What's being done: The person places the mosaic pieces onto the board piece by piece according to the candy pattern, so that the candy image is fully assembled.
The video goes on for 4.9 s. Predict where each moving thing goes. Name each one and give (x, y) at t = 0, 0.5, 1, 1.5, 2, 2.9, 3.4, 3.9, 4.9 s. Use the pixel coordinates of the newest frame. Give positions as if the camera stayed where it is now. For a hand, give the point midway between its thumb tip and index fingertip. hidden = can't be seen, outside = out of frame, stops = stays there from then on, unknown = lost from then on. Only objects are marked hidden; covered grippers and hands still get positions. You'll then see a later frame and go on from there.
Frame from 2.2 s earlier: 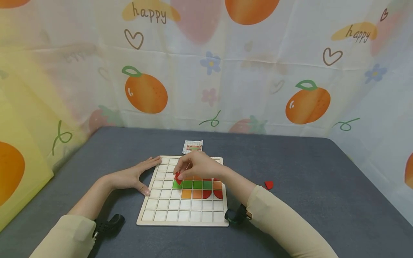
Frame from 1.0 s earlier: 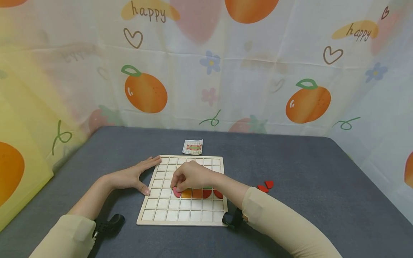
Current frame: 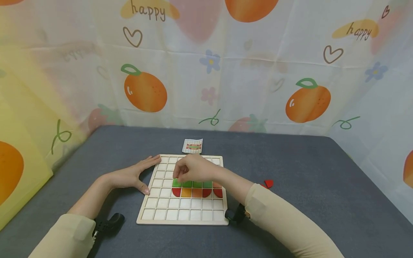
orange square tile: hidden hidden (259, 202) (259, 202) (257, 202) (246, 183) (223, 175) (204, 172) (169, 175)
right hand: (173, 180) (193, 171) (224, 175) (238, 187) (247, 198) (240, 183) (217, 174) (197, 170) (164, 173)

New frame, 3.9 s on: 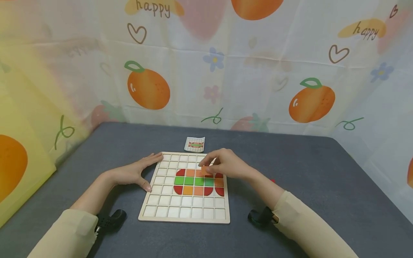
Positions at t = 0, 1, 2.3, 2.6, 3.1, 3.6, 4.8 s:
orange square tile: (206, 171) (171, 173) (169, 181) stops
right hand: (199, 168) (166, 170) (166, 178) (171, 169) (207, 160) (243, 169) (268, 181)

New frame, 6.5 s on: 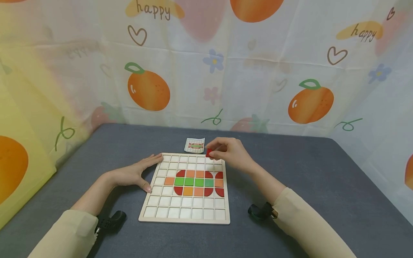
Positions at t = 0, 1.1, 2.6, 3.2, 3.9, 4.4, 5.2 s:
red quarter-circle tile: (210, 153) (170, 166) (171, 173) stops
right hand: (204, 152) (166, 162) (166, 167) (185, 157) (222, 163) (245, 173) (259, 188)

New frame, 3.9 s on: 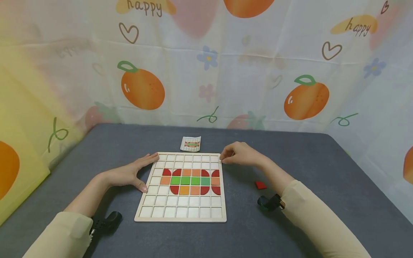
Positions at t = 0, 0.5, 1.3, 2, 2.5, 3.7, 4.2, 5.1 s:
red quarter-circle tile: (260, 185) (260, 185) (259, 185) (253, 174) (238, 166) (193, 156) (169, 167) (164, 189)
right hand: (218, 161) (241, 171) (254, 185) (248, 175) (231, 168) (187, 157) (168, 165) (161, 185)

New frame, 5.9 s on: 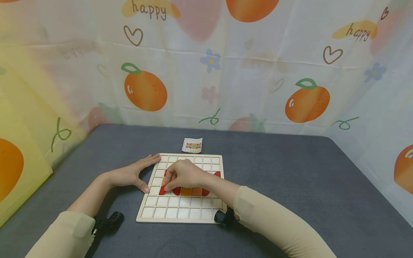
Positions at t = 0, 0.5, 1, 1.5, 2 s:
right hand: (163, 188) (163, 186) (164, 188) (167, 178) (212, 155)

